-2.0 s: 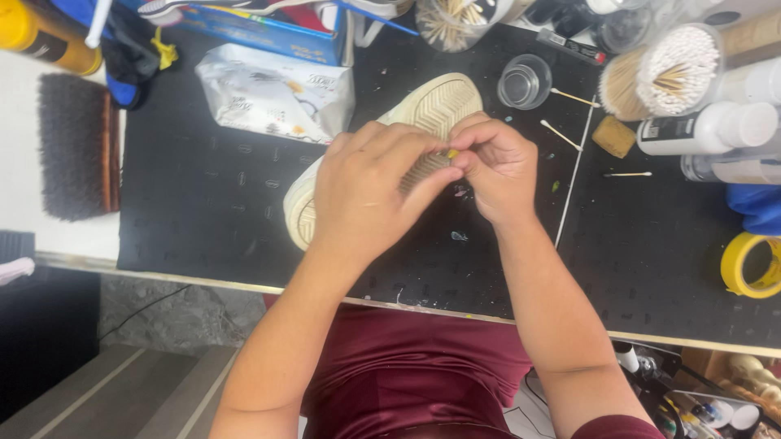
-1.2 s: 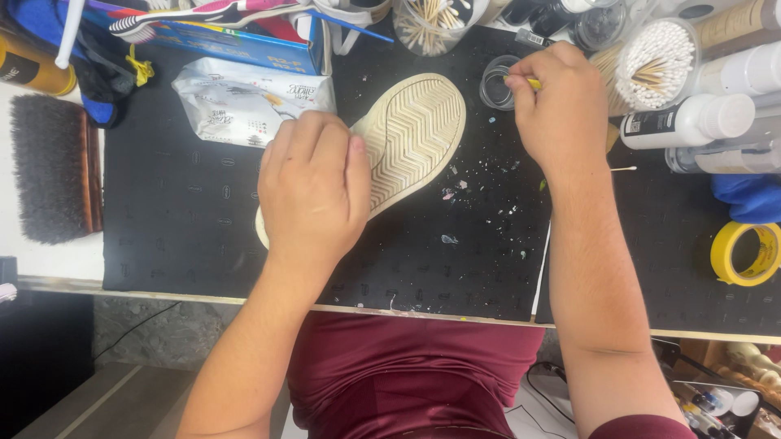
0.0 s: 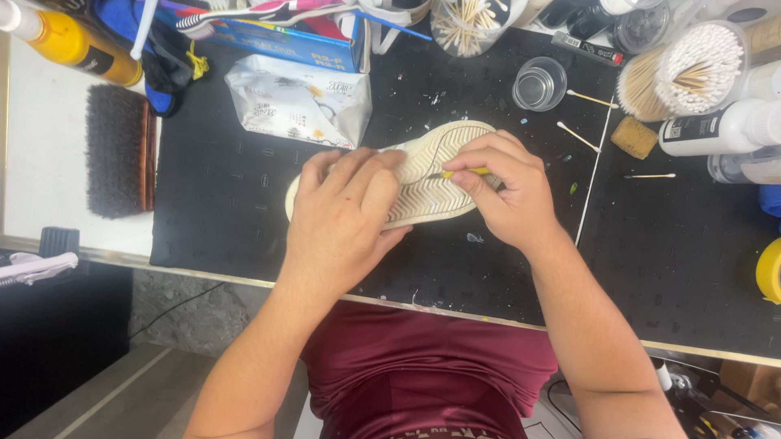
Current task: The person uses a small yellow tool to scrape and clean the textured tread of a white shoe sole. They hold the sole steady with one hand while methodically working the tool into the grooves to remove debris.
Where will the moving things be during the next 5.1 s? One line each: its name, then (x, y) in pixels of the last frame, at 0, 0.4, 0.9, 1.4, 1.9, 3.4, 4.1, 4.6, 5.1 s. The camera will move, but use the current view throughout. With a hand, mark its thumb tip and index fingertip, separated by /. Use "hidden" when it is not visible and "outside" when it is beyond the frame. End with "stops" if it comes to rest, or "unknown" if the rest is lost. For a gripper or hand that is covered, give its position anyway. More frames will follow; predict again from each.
white sneaker with herringbone sole: (397, 180) (393, 161) (397, 152) stops
small yellow scraping tool: (465, 173) (465, 171) (443, 162) hidden hidden hidden hidden (460, 162) (472, 154)
left hand: (406, 228)/(398, 172) (396, 208)/(393, 137) (410, 205)/(421, 108) (412, 203)/(424, 122) stops

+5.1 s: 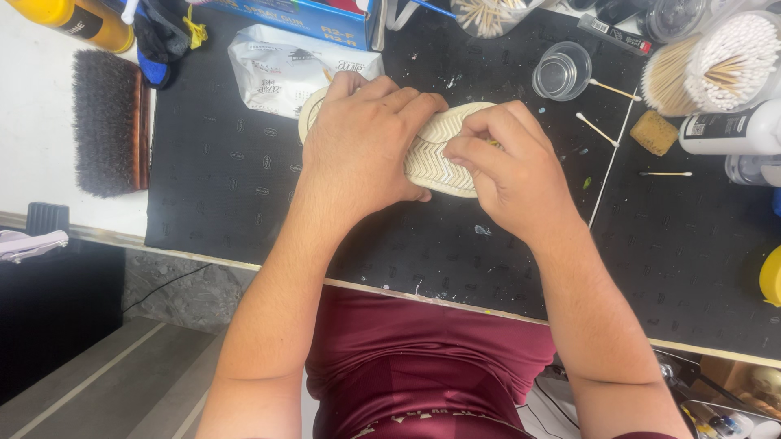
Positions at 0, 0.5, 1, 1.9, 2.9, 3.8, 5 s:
small yellow scraping tool: (488, 143) hidden hidden hidden hidden hidden (463, 145)
left hand: (424, 197)/(440, 105) (424, 192)/(441, 106) (422, 197)/(440, 107) (422, 199)/(441, 104) (424, 197)/(437, 105) (423, 200)/(437, 102) (427, 186)/(413, 92)
right hand: (465, 158)/(452, 152) (462, 153)/(455, 151) (464, 158)/(457, 156) (470, 157)/(461, 155) (467, 148)/(455, 144) (470, 156)/(461, 153) (472, 152)/(465, 141)

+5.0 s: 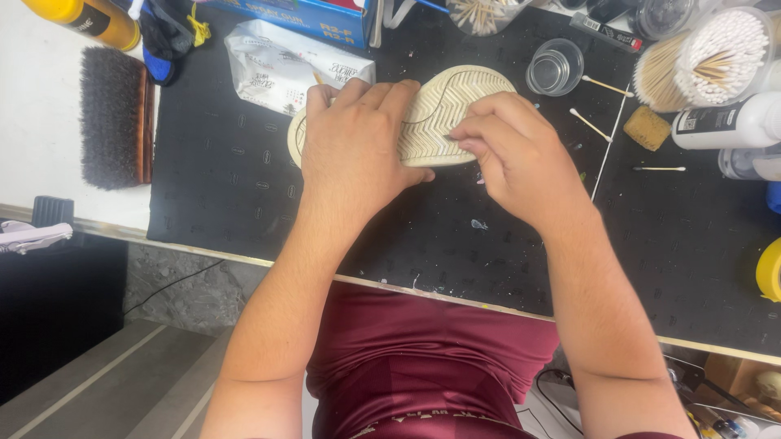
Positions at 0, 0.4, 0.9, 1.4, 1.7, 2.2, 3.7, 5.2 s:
white sneaker with herringbone sole: (405, 126) (402, 126) (401, 125) (402, 126) (402, 125) (403, 125) (422, 143) (413, 136)
left hand: (425, 179)/(411, 87) (426, 179)/(410, 85) (425, 181)/(408, 92) (424, 181)/(409, 91) (425, 181)/(410, 92) (425, 181)/(410, 93) (434, 175)/(419, 93) (426, 188)/(428, 85)
right hand: (467, 145)/(460, 133) (473, 138)/(456, 134) (456, 133)/(445, 130) (461, 132)/(454, 137) (455, 123)/(449, 128) (460, 136)/(455, 137) (468, 163)/(465, 160) (466, 147)/(460, 144)

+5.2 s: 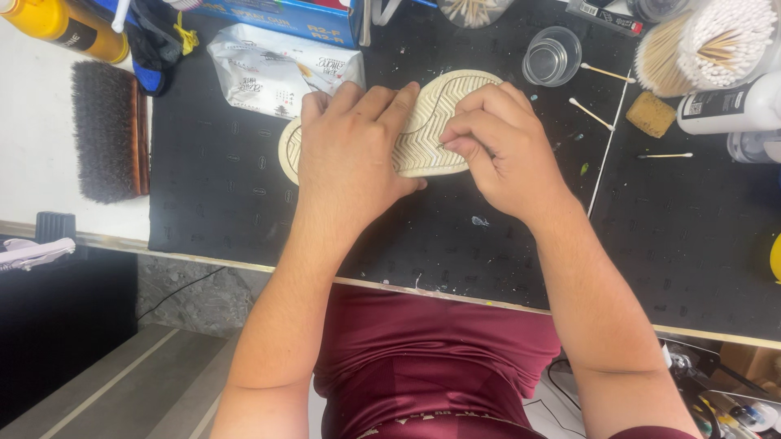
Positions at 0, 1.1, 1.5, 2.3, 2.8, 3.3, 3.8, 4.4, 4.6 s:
small yellow scraping tool: (449, 144) (457, 150) (457, 149) (463, 140) (467, 134) (584, 71) (569, 59) (480, 106) (470, 93)
left hand: (417, 186)/(412, 82) (416, 189)/(410, 88) (416, 188)/(408, 88) (415, 188)/(407, 90) (411, 178)/(406, 88) (405, 186)/(398, 91) (412, 178)/(385, 84) (569, 304)/(572, 258) (535, 284)/(531, 234)
right hand: (455, 143)/(449, 140) (456, 149)/(451, 147) (455, 150)/(452, 148) (453, 151)/(446, 150) (450, 137)/(449, 128) (574, 76)/(575, 62) (551, 74)/(553, 67) (462, 106)/(466, 97) (462, 94)/(466, 87)

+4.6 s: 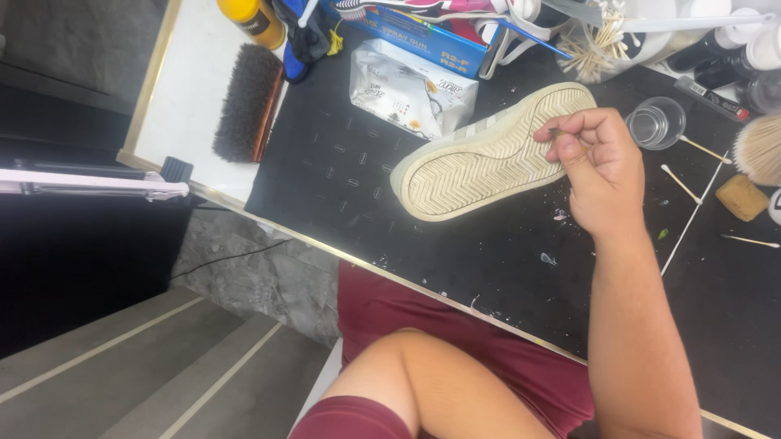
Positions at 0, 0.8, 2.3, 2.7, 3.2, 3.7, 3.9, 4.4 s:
small yellow scraping tool: (566, 137) (566, 146) (518, 154) stops
left hand: (628, 312)/(630, 265) (637, 328)/(636, 275) (492, 206)/(486, 120) stops
right hand: (559, 137)/(563, 131) (550, 143)/(551, 134) (519, 160)/(522, 154) (513, 167)/(515, 163) stops

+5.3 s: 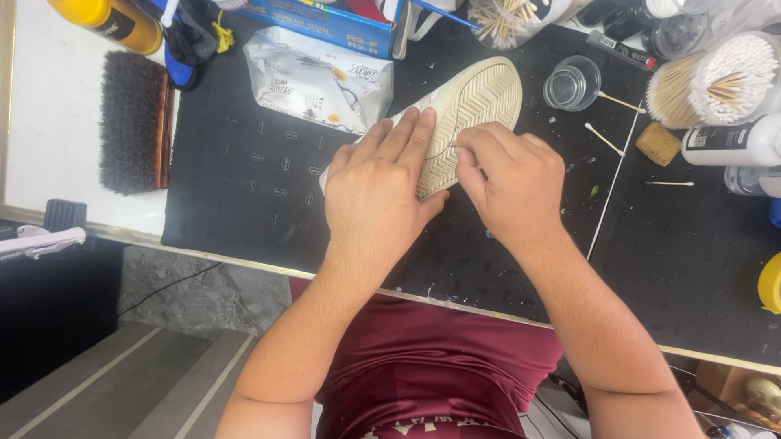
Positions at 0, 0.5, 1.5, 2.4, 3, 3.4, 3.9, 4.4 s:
small yellow scraping tool: (459, 146) (458, 147) (464, 163) hidden hidden hidden hidden hidden
left hand: (438, 201)/(427, 110) (437, 201)/(428, 109) (396, 195)/(446, 121) (420, 202)/(451, 108) stops
right hand: (460, 151)/(461, 146) (459, 155)/(460, 150) (465, 171)/(465, 158) (473, 160)/(460, 156) (468, 153)/(460, 156) (466, 157)/(459, 158) (462, 146)/(455, 148) (466, 157)/(460, 158)

